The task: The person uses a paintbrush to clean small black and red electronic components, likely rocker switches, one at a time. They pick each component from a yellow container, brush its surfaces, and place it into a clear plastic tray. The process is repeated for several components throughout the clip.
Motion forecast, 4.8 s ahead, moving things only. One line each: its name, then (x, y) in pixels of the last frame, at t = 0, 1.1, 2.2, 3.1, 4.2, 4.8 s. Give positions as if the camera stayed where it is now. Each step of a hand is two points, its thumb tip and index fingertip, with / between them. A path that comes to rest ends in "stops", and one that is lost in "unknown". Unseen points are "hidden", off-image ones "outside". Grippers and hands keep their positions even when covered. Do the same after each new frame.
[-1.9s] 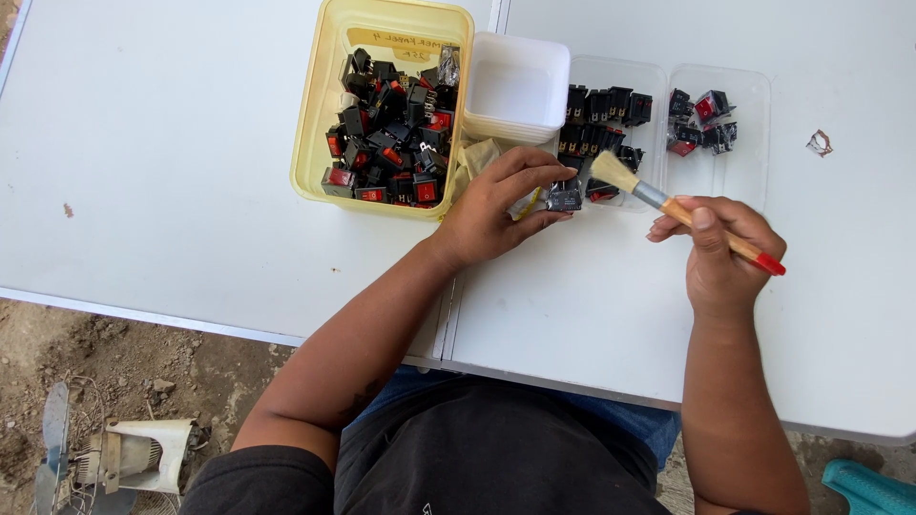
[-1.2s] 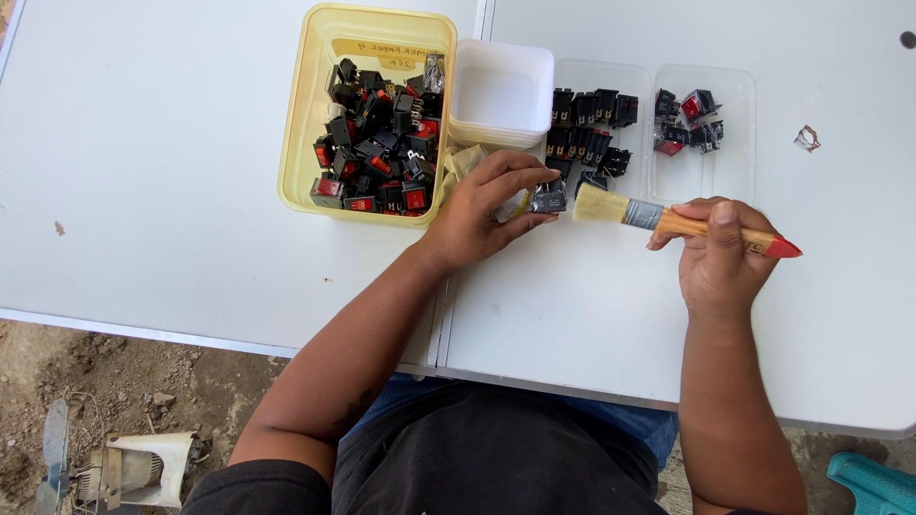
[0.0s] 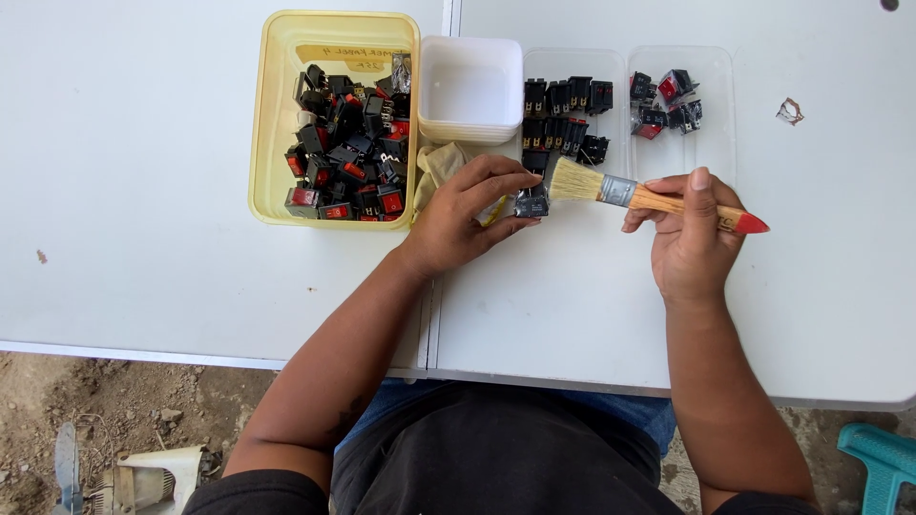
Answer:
black and red rocker switch: (531, 202) (532, 202) (524, 184) (536, 205) stops
left hand: (533, 217)/(537, 178) (535, 217)/(537, 175) (529, 203)/(526, 160) (539, 221)/(541, 180) stops
right hand: (705, 178)/(660, 192) (684, 174)/(646, 203) (706, 178)/(663, 204) (687, 177)/(649, 197) (680, 179)/(644, 210) (710, 181)/(664, 204)

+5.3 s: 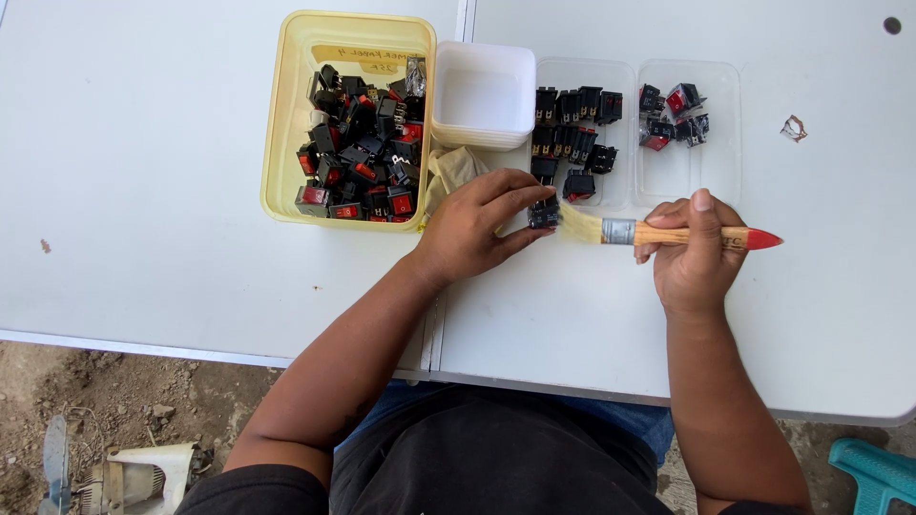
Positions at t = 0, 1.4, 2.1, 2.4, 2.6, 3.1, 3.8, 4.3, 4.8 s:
black and red rocker switch: (544, 213) (547, 211) (541, 212) (549, 213) (532, 193) (546, 208) (546, 209) (534, 199) (539, 208)
left hand: (549, 228)/(548, 188) (552, 223)/(550, 188) (548, 222)/(554, 187) (554, 225)/(550, 190) (538, 207)/(529, 167) (545, 221)/(548, 183) (546, 221)/(549, 183) (542, 214)/(533, 174) (543, 222)/(547, 183)
right hand: (701, 197)/(664, 232) (710, 196)/(667, 230) (705, 203)/(663, 230) (719, 196)/(674, 220) (729, 204)/(677, 225) (705, 197)/(659, 222) (701, 196)/(660, 220) (721, 194)/(673, 222) (698, 195)/(656, 224)

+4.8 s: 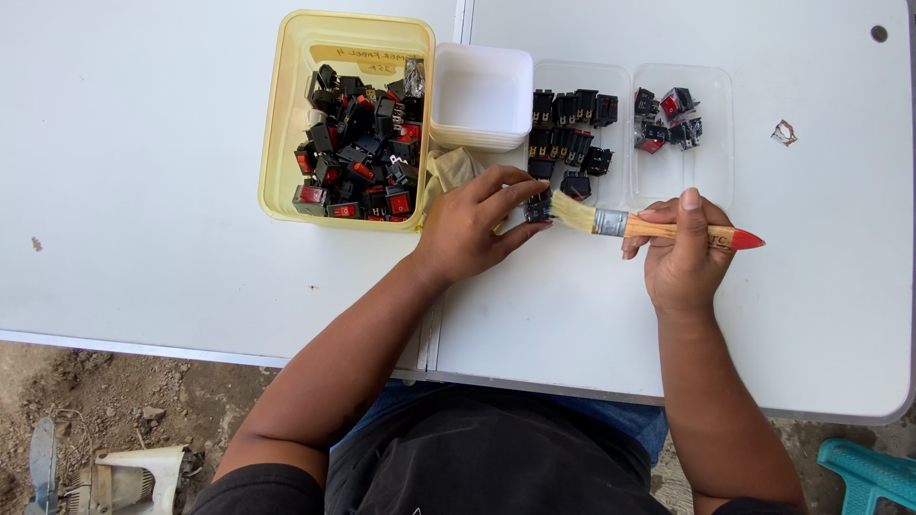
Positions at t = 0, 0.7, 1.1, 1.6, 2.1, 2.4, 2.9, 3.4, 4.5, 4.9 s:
wooden paintbrush with red tip: (653, 229) (660, 234) (659, 231) (666, 214) (673, 229) (657, 237) (645, 236) (648, 242) (631, 261) (645, 255)
black and red rocker switch: (538, 207) (539, 207) (530, 191) (543, 212) (534, 188) (542, 204) (536, 192) (529, 195) (532, 189) (527, 185)
left hand: (542, 222)/(546, 183) (540, 222)/(542, 181) (532, 211)/(531, 168) (543, 229)/(547, 189) (526, 203)/(538, 147) (534, 213)/(554, 181) (531, 196)/(545, 159) (538, 209)/(539, 165) (542, 207)/(536, 159) (537, 206)/(530, 159)
right hand: (694, 197)/(653, 225) (697, 200)/(663, 228) (698, 197)/(665, 224) (710, 191)/(666, 211) (717, 199)/(674, 225) (694, 210)/(655, 235) (680, 220)/(646, 234) (683, 228)/(644, 239) (656, 252)/(625, 253) (677, 249)/(638, 249)

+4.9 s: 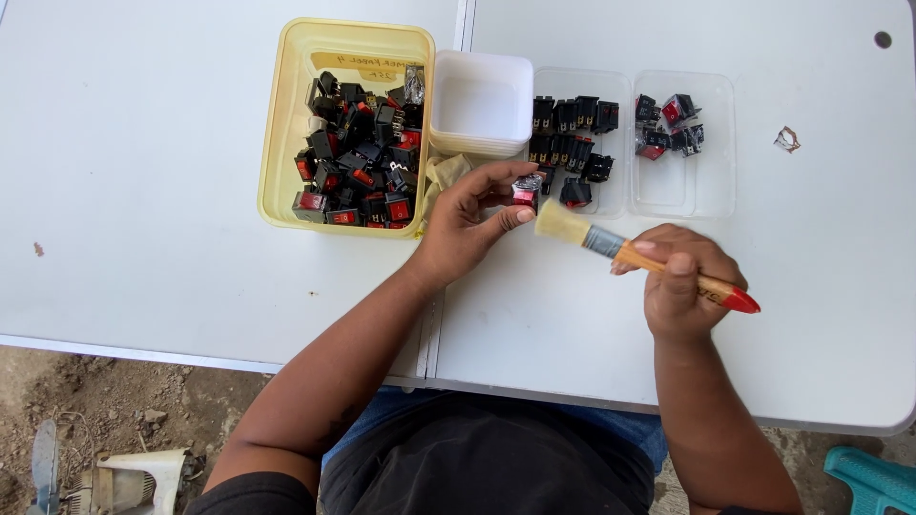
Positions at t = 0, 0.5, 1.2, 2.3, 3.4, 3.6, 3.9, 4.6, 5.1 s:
wooden paintbrush with red tip: (646, 260) (648, 249) (640, 249) (615, 259) (631, 265) (620, 265) (630, 253) stops
left hand: (537, 211)/(529, 164) (549, 223)/(542, 173) (541, 217)/(538, 172) (518, 201)/(509, 198) (522, 189)/(526, 154) (529, 199)/(540, 162) (528, 198)/(537, 165) (523, 199)/(516, 155) (516, 189)/(526, 164)
right hand: (677, 254)/(638, 254) (678, 242)/(643, 245) (674, 240)/(637, 248) (630, 275)/(606, 258) (668, 271)/(627, 256) (645, 267)/(612, 256) (661, 260)/(624, 246) (684, 258)/(638, 251) (669, 258)/(631, 252)

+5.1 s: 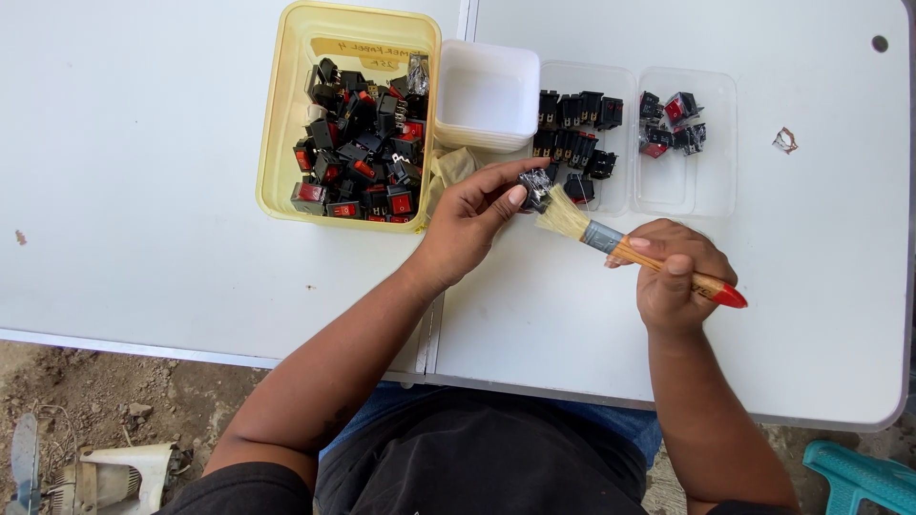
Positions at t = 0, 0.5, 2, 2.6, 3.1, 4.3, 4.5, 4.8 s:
wooden paintbrush with red tip: (643, 255) (650, 238) (648, 245) (657, 237) (625, 250) (641, 255) (648, 259) (656, 239)
black and red rocker switch: (535, 187) (543, 191) (542, 215) (540, 210) (529, 183) (532, 203) (522, 185) (530, 195)
left hand: (524, 185)/(534, 159) (535, 194)/(542, 160) (546, 205)/(549, 183) (542, 201)/(544, 181) (524, 183)/(529, 142) (546, 222)/(540, 181) (514, 173)/(529, 169) (521, 183)/(530, 193)
right hand: (675, 258)/(636, 251) (683, 243)/(651, 234) (688, 220)/(645, 240) (704, 216)/(659, 235) (650, 240)/(621, 242) (664, 258)/(638, 248) (688, 254)/(646, 254) (690, 244)/(656, 234)

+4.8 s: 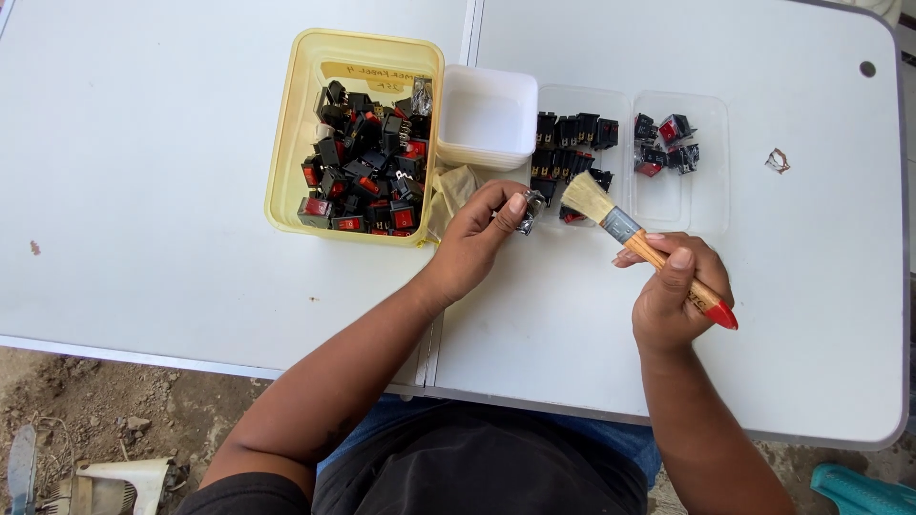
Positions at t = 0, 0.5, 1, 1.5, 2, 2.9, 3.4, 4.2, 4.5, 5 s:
wooden paintbrush with red tip: (651, 253) (643, 253) (617, 279) (654, 251) (633, 264) (650, 269) (630, 293) (620, 281) (611, 284) (634, 282)
left hand: (520, 199)/(529, 209) (522, 199)/(536, 192) (517, 195)/(540, 184) (522, 208)/(543, 192) (514, 197)/(548, 195) (524, 203)/(546, 208) (520, 199)/(536, 196) (521, 197)/(534, 192) (520, 191)/(534, 189) (507, 184)/(526, 187)
right hand: (683, 259)/(651, 248) (686, 248)/(647, 252) (648, 256)/(614, 276) (707, 246)/(661, 244) (662, 250)/(626, 254) (684, 275)/(657, 257) (662, 289)/(630, 286) (640, 280)/(608, 270) (633, 280)/(603, 270) (659, 295)/(636, 269)

